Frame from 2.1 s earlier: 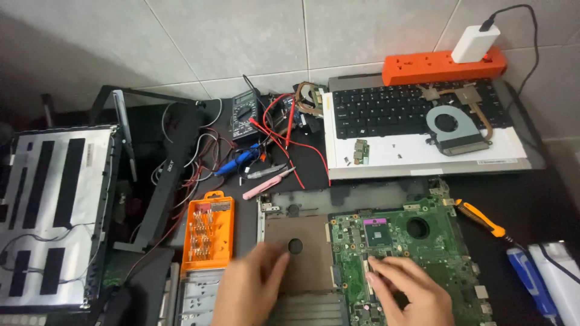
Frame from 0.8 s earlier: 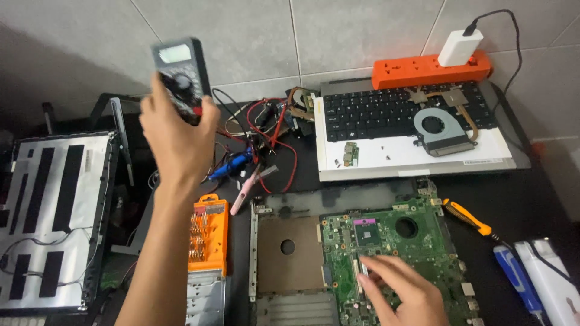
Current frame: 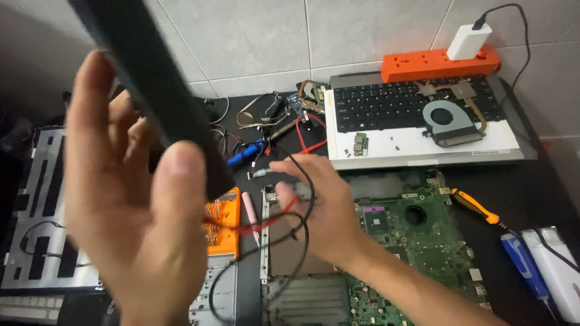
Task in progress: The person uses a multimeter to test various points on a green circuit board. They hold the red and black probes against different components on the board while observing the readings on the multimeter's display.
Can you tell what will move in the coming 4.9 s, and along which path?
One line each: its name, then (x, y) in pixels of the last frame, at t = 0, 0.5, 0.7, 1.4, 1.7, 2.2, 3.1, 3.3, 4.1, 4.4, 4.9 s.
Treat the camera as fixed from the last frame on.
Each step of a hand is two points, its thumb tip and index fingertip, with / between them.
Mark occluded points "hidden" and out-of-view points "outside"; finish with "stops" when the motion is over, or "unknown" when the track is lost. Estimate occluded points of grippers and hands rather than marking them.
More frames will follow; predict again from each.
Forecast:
black digital multimeter: (154, 91) (106, 142) (85, 137) (274, 208) (288, 213) (284, 211) (287, 218) stops
red multimeter probe: (313, 148) (313, 148) (313, 148) (347, 175) (352, 178) (347, 178) (347, 178) (347, 178) (360, 195) (401, 218) (391, 215)
black multimeter probe: hidden (274, 209) (278, 218) (360, 306) (366, 312) (374, 321) (336, 295) (336, 302) (307, 300) (295, 300) (331, 220)
left hand: (179, 144)/(101, 62) (133, 225)/(143, 142) (108, 209)/(136, 145) (292, 231)/(259, 198) (306, 233)/(273, 199) (304, 228)/(266, 200) (358, 285)/(357, 286) (349, 290)/(361, 282) outside (322, 285)/(325, 269) (340, 221)/(338, 218)
right hand: (281, 184)/(273, 167) (266, 198)/(255, 172) (276, 198)/(280, 225) (328, 280)/(340, 290) (337, 307)/(341, 306) (377, 314)/(360, 301) (373, 316)/(341, 270) (366, 212)/(356, 185) (371, 210)/(366, 193) (417, 213)/(419, 223) (382, 216)/(378, 213)

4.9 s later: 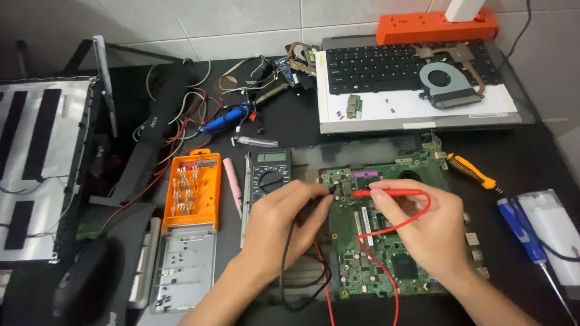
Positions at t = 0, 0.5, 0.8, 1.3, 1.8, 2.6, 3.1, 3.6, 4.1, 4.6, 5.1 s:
red multimeter probe: (385, 193) (378, 213) stops
black multimeter probe: (317, 199) (328, 226) (324, 227) (328, 228) stops
left hand: (328, 199)/(326, 196) (329, 236)/(332, 232) (328, 237)/(328, 235) (333, 239)/(331, 234) (338, 239)/(328, 232) (340, 238)/(328, 230) (339, 236)/(329, 231) stops
right hand: (376, 195)/(371, 191) (371, 216)/(357, 209) (370, 218)/(356, 211) stops

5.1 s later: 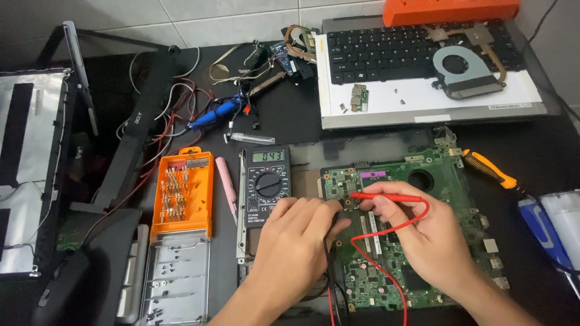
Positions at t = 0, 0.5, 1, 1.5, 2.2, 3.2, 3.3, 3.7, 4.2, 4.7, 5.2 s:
black multimeter probe: (337, 210) (337, 211) (337, 211) (337, 210) (336, 212) (321, 206) stops
left hand: (344, 216)/(337, 214) (343, 216)/(336, 216) (343, 216)/(336, 215) (345, 217)/(336, 216) (343, 216)/(336, 219) (328, 210)/(325, 201) (326, 208)/(326, 200) (328, 208)/(327, 202) stops

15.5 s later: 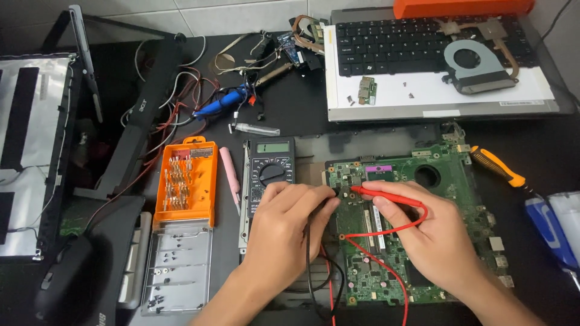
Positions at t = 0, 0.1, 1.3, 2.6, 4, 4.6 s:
red multimeter probe: (386, 196) (386, 196) (386, 197) (439, 325) (420, 320) (420, 318)
black multimeter probe: (326, 201) (327, 201) (329, 202) (337, 318) outside outside
left hand: (333, 201)/(333, 199) (334, 202)/(334, 200) (334, 204)/(336, 204) outside/(344, 320) outside outside
right hand: (379, 202)/(363, 188) (379, 202)/(363, 188) (379, 201)/(362, 187) (422, 312)/(406, 310) (394, 311)/(387, 302) (394, 309)/(387, 301)

